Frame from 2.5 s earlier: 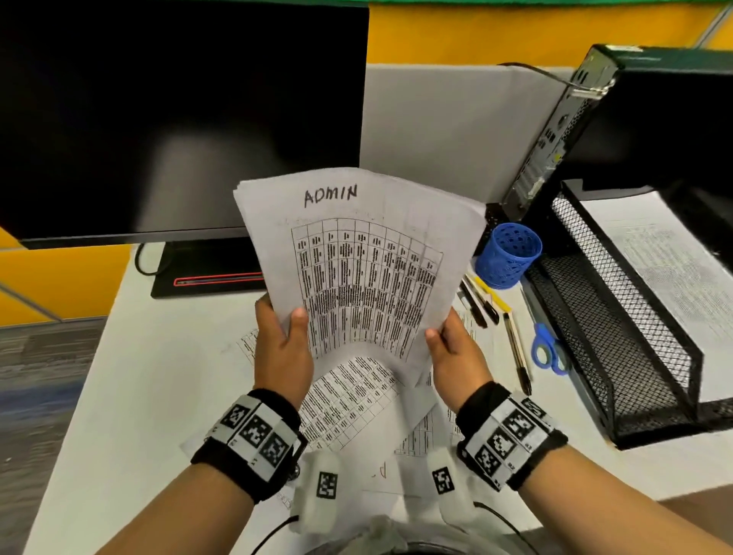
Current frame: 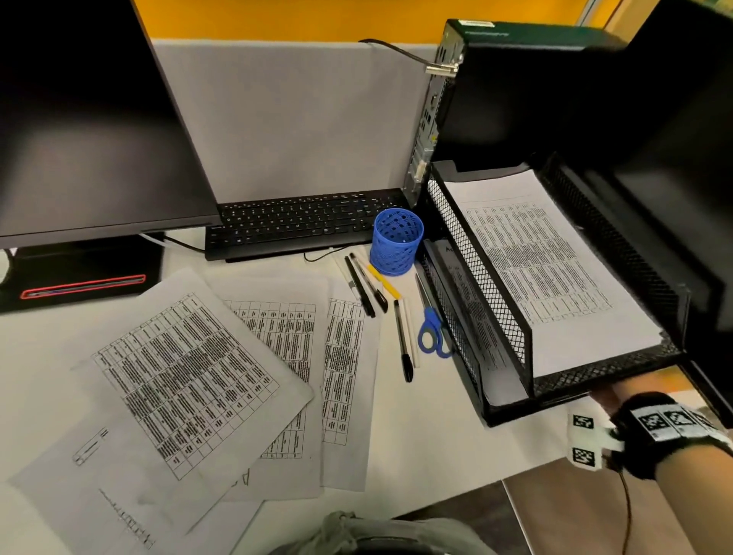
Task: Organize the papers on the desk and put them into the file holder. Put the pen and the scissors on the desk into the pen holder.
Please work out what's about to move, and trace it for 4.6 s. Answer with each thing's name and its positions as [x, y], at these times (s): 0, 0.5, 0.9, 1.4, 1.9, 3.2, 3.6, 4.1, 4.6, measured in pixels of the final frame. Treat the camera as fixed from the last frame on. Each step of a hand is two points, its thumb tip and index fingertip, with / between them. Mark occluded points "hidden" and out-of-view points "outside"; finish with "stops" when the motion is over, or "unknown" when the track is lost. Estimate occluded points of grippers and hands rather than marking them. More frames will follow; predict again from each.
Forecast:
stack of printed table sheets: [218, 378] [218, 378] [218, 378] [194, 375] [169, 369] [201, 407] [188, 446] [197, 439] [192, 440]

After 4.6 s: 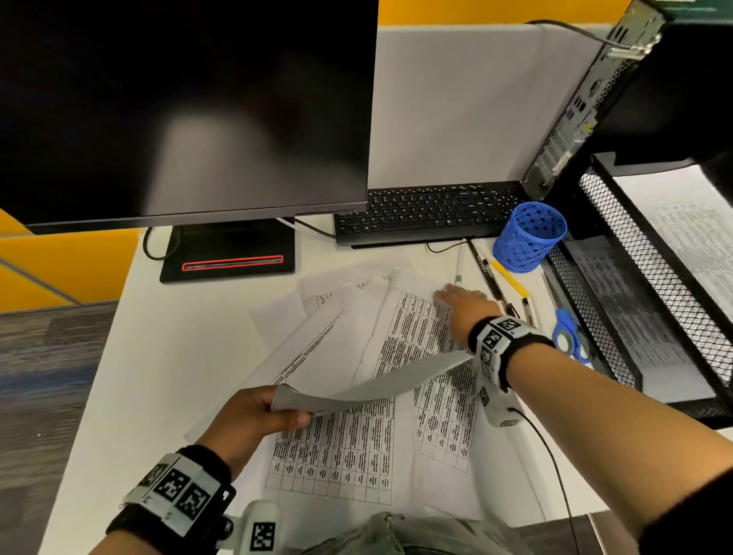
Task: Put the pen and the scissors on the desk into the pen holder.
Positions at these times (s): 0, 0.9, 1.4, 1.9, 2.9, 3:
stack of printed table sheets: [355, 418] [359, 396] [380, 364] [363, 300] [359, 269] [359, 269]
left hand: [311, 430]/[311, 411] [301, 382]/[312, 352] [331, 305]/[323, 283] [295, 260]/[294, 239] [301, 281]/[301, 257] [304, 282]/[301, 259]
right hand: [463, 324]/[439, 299] [467, 312]/[474, 290] [450, 289]/[441, 292] [448, 287]/[432, 267] [453, 333]/[447, 312] [457, 351]/[447, 332]

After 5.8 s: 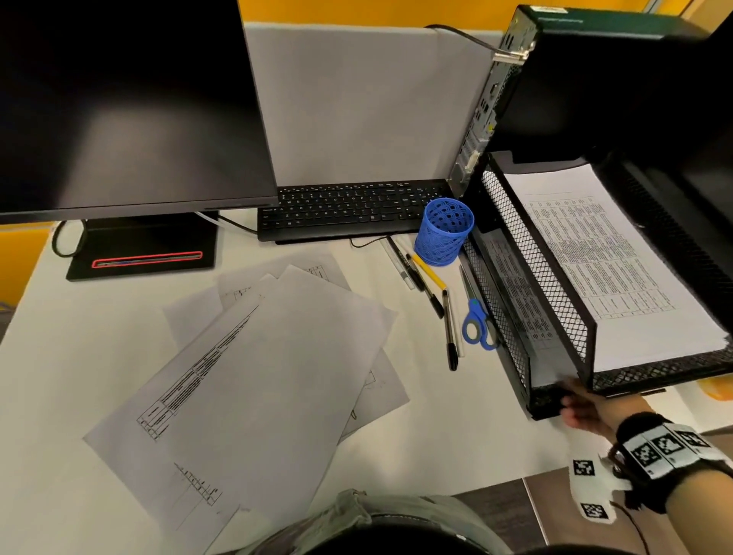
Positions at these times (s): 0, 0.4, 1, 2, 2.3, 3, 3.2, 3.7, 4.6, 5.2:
paper stack marked ADMIN with blank-sided sheet: [263, 389] [263, 389] [270, 377] [275, 365] [146, 322] [237, 386] [246, 408] [240, 400] [237, 417] [228, 325]

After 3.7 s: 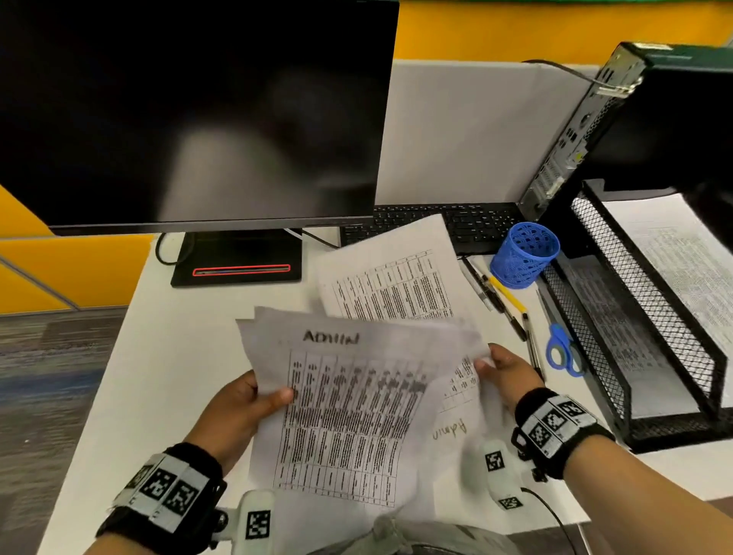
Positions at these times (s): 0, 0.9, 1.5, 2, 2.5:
paper stack marked ADMIN with blank-sided sheet: [352, 412] [343, 429] [351, 339] [386, 289] [398, 284]
left hand: [298, 402]/[301, 373] [281, 442]/[291, 402] [283, 296]/[264, 285] [324, 301]/[293, 263] [333, 297]/[321, 271]
right hand: [477, 362]/[466, 350] [419, 396]/[422, 379] [438, 315]/[427, 314] [445, 326]/[450, 285] [455, 335]/[450, 296]

